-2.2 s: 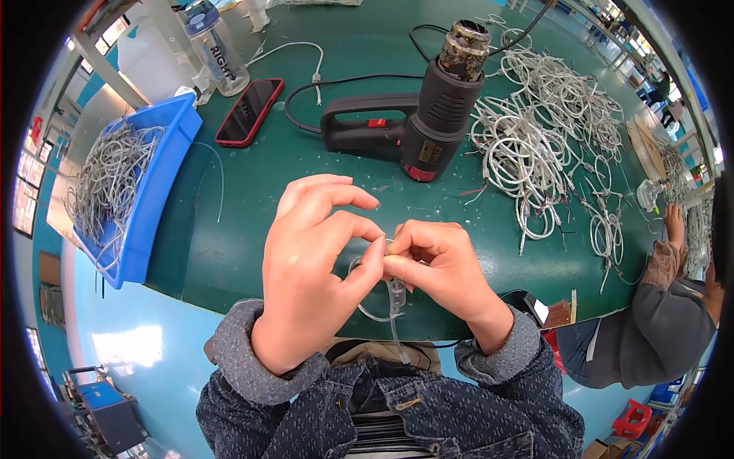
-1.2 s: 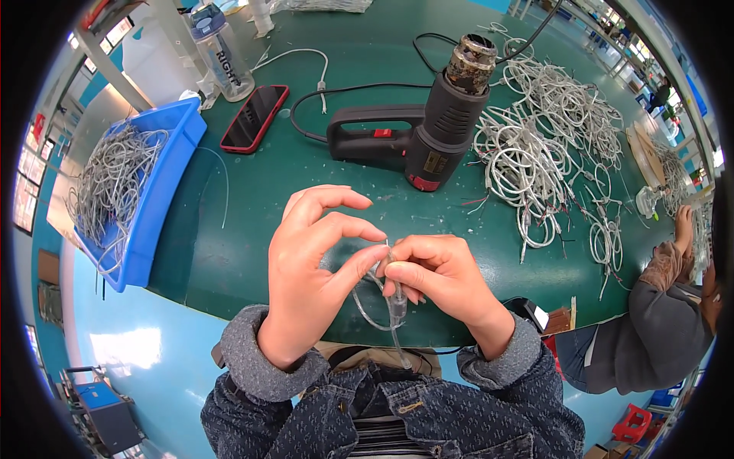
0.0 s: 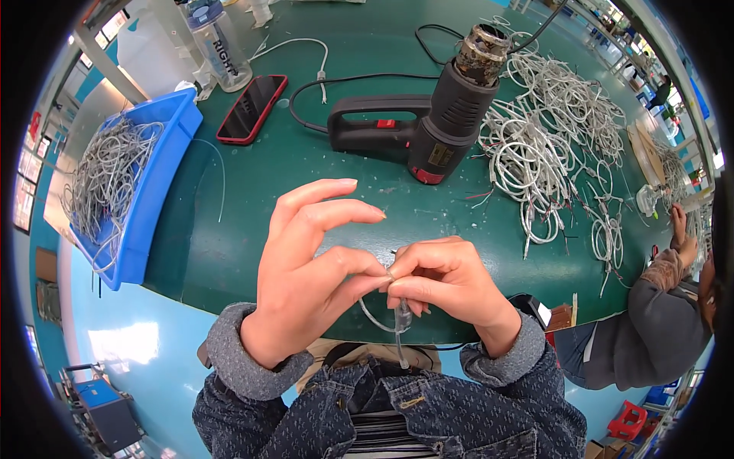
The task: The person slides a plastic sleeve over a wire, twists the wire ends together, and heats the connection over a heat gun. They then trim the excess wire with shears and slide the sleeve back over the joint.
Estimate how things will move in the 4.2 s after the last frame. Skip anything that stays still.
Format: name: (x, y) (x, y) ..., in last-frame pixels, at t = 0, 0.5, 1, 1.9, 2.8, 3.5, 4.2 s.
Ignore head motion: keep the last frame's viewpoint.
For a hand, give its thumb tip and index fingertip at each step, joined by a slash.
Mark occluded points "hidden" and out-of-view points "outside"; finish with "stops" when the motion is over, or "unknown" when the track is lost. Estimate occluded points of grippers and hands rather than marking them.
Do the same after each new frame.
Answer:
gray cable with inline connector: (401, 313) (399, 315) (396, 318) (399, 316) (395, 307) (246, 298) (265, 297)
left hand: (373, 276)/(364, 267) (394, 274)/(371, 267) (398, 280)/(377, 269) (385, 279)/(381, 266) (390, 266)/(388, 258) (352, 327)/(354, 322) (366, 327)/(366, 323)
right hand: (392, 284)/(386, 287) (394, 284)/(396, 287) (396, 284)/(396, 291) (395, 287)/(390, 286) (399, 271)/(387, 273) (376, 323)/(384, 320) (388, 310)/(393, 309)

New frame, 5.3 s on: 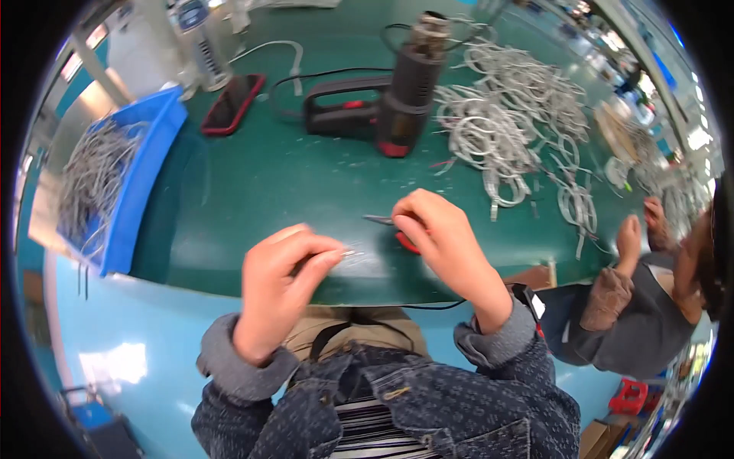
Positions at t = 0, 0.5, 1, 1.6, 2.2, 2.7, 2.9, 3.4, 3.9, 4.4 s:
gray cable with inline connector: (347, 252) (287, 259) hidden hidden hidden hidden hidden hidden hidden (321, 237)
red-handled shears: (401, 233) (384, 232) (317, 247) (317, 243) (322, 243) (325, 243) (326, 243) (330, 241) (327, 235) (356, 227)
left hand: (331, 256)/(331, 256) (275, 265)/(281, 265) (282, 247)/(283, 239) (294, 248)/(290, 242) (294, 255)/(293, 244) unknown
right hand: (381, 225)/(381, 224) (395, 234)/(396, 216) (311, 253)/(300, 235) (305, 251)/(305, 237) (311, 252)/(304, 234) unknown

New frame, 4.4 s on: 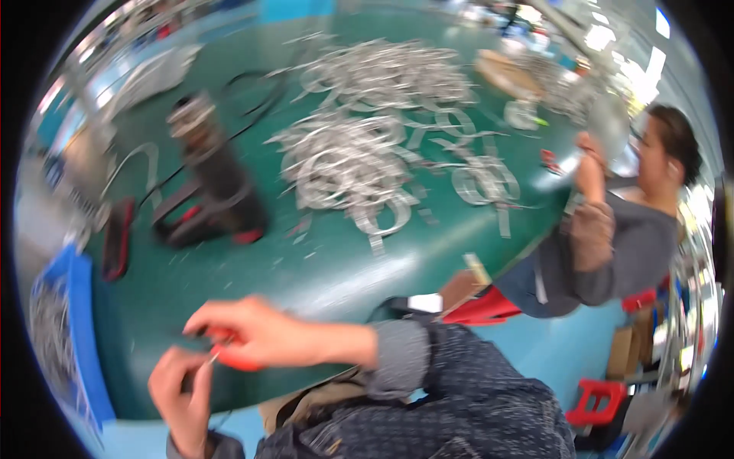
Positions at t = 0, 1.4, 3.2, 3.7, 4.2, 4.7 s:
gray cable with inline connector: (212, 359) (192, 387) (201, 401) (206, 404) (201, 405) (199, 405)
red-handled shears: (227, 347) (234, 336) (247, 365) (245, 369) (251, 374) (257, 375)
left hand: (203, 371)/(201, 368) (206, 395)/(208, 387) (220, 408)/(225, 405) (225, 412)/(229, 406) (227, 416)/(231, 410) (219, 411)/(225, 406)
right hand: (216, 355)/(188, 332) (257, 340)/(216, 344) (267, 365)/(233, 373) (266, 369)/(230, 378) (276, 381)/(233, 382) (280, 382)/(236, 381)

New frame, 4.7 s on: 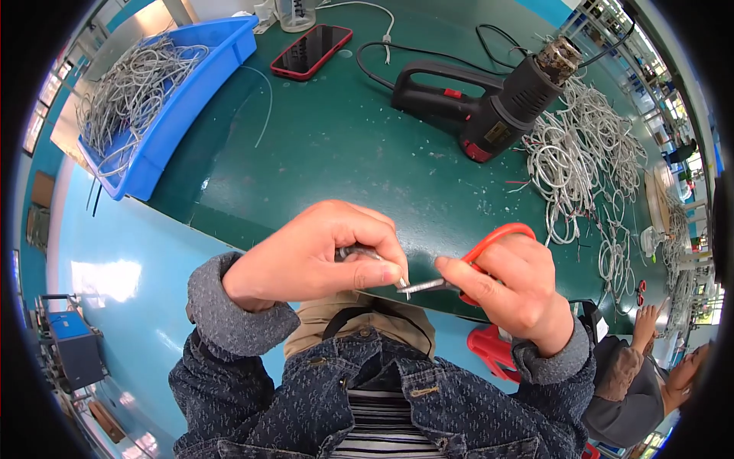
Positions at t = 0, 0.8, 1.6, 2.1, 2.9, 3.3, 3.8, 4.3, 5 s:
gray cable with inline connector: (362, 252) (300, 255) (328, 347) (357, 343) (372, 326) (377, 317) (383, 318) (381, 318) (353, 308)
red-handled shears: (468, 269) (432, 232) (438, 229) stops
left hand: (396, 275)/(395, 274) (292, 271)/(294, 256) (299, 315)/(295, 300) (316, 309)/(308, 296) (332, 287)/(324, 271) (338, 271)/(328, 258) (337, 271)/(327, 260) (329, 267)/(326, 264) (339, 252)/(336, 249)
right hand: (466, 289)/(443, 260) (443, 243)/(428, 217) (330, 318)/(315, 324) (339, 318)/(331, 313) (353, 296)/(351, 284) (359, 279)/(357, 268) (359, 286)/(357, 277) (358, 286)/(363, 277) (357, 271)/(357, 278)

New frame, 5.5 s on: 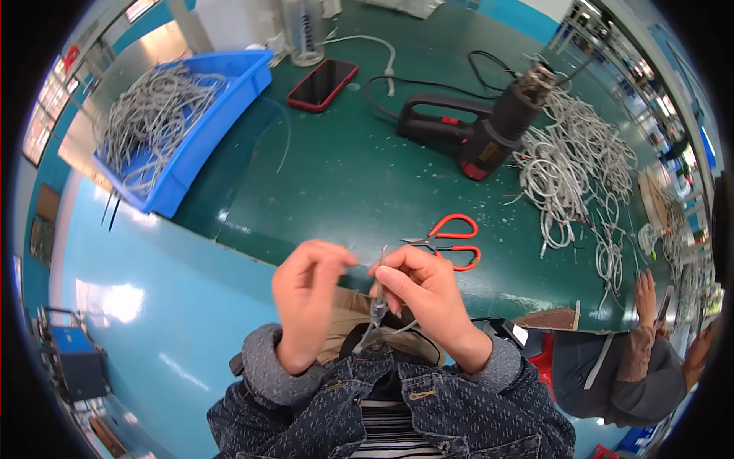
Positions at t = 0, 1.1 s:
gray cable with inline connector: (378, 308) (511, 255)
left hand: (338, 263)/(342, 257) (355, 299)/(353, 273)
right hand: (382, 269)/(377, 278) (524, 255)/(517, 259)

